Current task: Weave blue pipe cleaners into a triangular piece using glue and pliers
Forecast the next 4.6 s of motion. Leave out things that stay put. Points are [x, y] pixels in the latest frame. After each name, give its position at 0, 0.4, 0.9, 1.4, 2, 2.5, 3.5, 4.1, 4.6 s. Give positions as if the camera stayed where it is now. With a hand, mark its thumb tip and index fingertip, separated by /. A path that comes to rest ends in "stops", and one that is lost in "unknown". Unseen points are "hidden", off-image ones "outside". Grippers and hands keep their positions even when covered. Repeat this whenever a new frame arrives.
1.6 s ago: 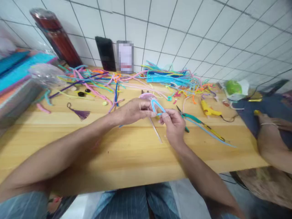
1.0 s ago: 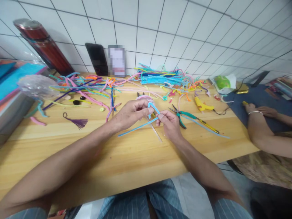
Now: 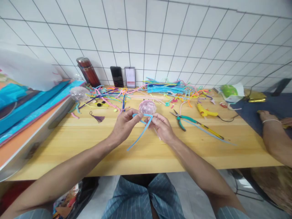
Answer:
left hand: [144, 115]/[141, 119] [146, 118]/[146, 118] [142, 119]/[144, 119] [141, 120]/[142, 122] [140, 118]/[141, 120] [141, 119]/[142, 121] [140, 119]/[143, 119] [141, 121]/[140, 124] [141, 121]/[140, 125]
right hand: [152, 118]/[149, 120] [148, 120]/[148, 116] [147, 123]/[144, 119] [148, 123]/[144, 123] [146, 122]/[143, 119] [147, 122]/[144, 118] [146, 123]/[143, 117] [147, 124]/[142, 121] [148, 125]/[140, 122]

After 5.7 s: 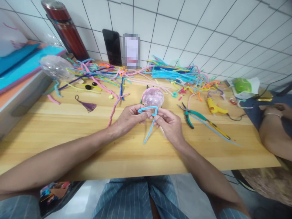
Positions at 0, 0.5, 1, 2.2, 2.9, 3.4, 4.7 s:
light blue pipe cleaner: [156, 113] [154, 116] [153, 116] [155, 121] [155, 122] [155, 122] [153, 128]
left hand: [154, 115]/[149, 117] [154, 116]/[149, 117] [155, 118]/[152, 120] [151, 117]/[153, 115] [155, 118]/[153, 117] [158, 126]/[154, 124] [156, 129]/[151, 127]
right hand: [154, 116]/[151, 109] [154, 116]/[152, 110] [153, 116]/[153, 113] [155, 115]/[156, 118] [155, 114]/[157, 118] [158, 112]/[159, 117] [197, 107]/[196, 106]

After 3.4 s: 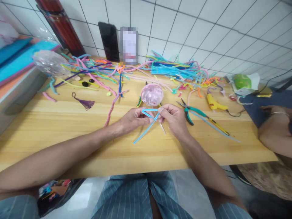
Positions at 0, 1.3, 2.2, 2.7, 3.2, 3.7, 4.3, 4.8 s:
light blue pipe cleaner: [155, 119] [152, 125] [151, 124] [148, 121] [145, 124] [151, 127] [150, 121] [149, 119]
yellow hot glue gun: [215, 104] hidden [213, 103] [202, 110] [171, 123] [172, 126] [173, 126] [179, 122]
left hand: [157, 122]/[153, 121] [156, 126]/[151, 124] [151, 124]/[148, 123] [147, 121]/[144, 121] [146, 125]/[139, 124] [145, 124]/[149, 125] [144, 117]/[142, 121] [145, 115]/[142, 118]
right hand: [157, 109]/[159, 114] [197, 103]/[196, 102] [214, 101]/[215, 102] [188, 110]/[188, 110] [172, 123]/[167, 122] [172, 126]/[168, 125] [173, 125]/[167, 122] [176, 121]/[170, 119]

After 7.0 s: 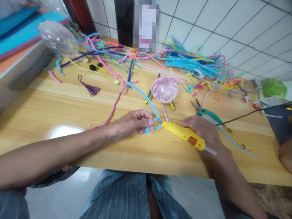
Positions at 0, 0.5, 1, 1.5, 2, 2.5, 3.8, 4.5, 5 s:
yellow hot glue gun: [184, 135] [184, 135] [184, 135] [183, 135] [184, 135] [183, 135] [270, 104] [245, 115] [243, 120]
right hand: [185, 132]/[181, 130] [185, 133]/[181, 130] [186, 130]/[181, 130] [185, 133]/[180, 130] [186, 134]/[182, 130] [184, 134]/[181, 130] [250, 111]/[245, 109] [242, 116]/[241, 113] [160, 123]/[161, 117]

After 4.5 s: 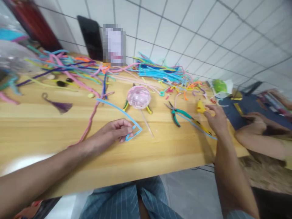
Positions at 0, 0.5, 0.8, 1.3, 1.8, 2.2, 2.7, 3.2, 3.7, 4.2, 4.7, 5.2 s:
light blue pipe cleaner: [136, 125] [133, 123] [132, 123] [132, 126] [132, 126] [132, 127] [132, 129] [129, 129] [130, 129] [130, 131] [130, 134] [130, 138]
yellow hot glue gun: [202, 108] [196, 111] stops
left hand: [134, 130]/[130, 131] [131, 129]/[130, 129] [131, 128]/[130, 130] [132, 129]/[132, 131] [132, 130]/[132, 132] [133, 131]/[132, 134] [135, 137]/[132, 136] [132, 132]/[130, 134] [133, 131]/[127, 133] [130, 126]/[125, 134] [132, 130]/[127, 134] [133, 135]/[132, 139]
right hand: [202, 109]/[201, 107] [135, 128]/[137, 122] [134, 128]/[137, 123] [133, 130]/[135, 122] [133, 130]/[134, 125] [133, 131]/[135, 128] [136, 131]/[136, 132] [132, 133]/[133, 132] [132, 130]/[134, 130] [132, 132]/[136, 133] [134, 135]/[135, 137] unknown

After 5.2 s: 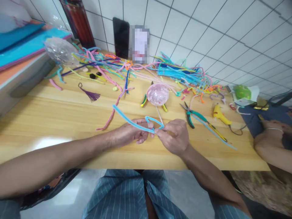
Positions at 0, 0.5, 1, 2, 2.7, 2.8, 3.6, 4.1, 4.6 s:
light blue pipe cleaner: [152, 130] [149, 123] [151, 125] [155, 124] [157, 124] [156, 124] [157, 124] [159, 122] [158, 121]
left hand: [157, 127]/[152, 131] [152, 118]/[143, 127] [153, 124]/[147, 130] [151, 127]/[151, 133] [151, 126]/[151, 132] [150, 126]/[151, 132] [152, 128]/[151, 132] [152, 121]/[152, 130] [153, 126]/[150, 130]

